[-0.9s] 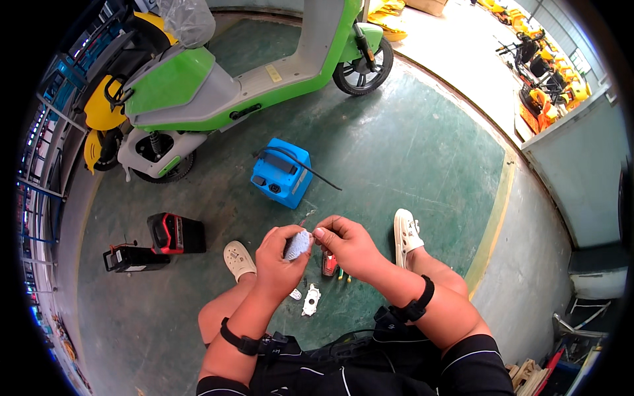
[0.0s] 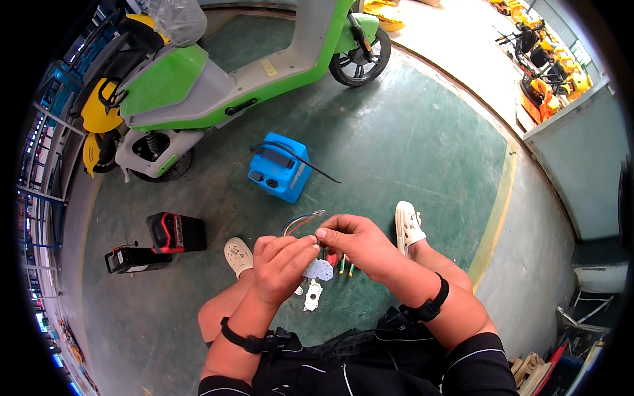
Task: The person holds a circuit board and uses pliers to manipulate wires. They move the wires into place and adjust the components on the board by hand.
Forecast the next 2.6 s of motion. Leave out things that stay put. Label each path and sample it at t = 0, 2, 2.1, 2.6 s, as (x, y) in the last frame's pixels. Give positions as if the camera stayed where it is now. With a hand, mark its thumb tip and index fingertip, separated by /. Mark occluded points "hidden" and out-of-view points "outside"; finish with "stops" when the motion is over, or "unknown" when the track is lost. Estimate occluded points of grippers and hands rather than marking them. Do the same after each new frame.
small white circuit board with colored wires: (318, 269) (306, 261) (303, 260) (319, 286)
left hand: (310, 254)/(316, 247) (314, 248)/(311, 243) (313, 247)/(309, 243) (310, 265)/(312, 261)

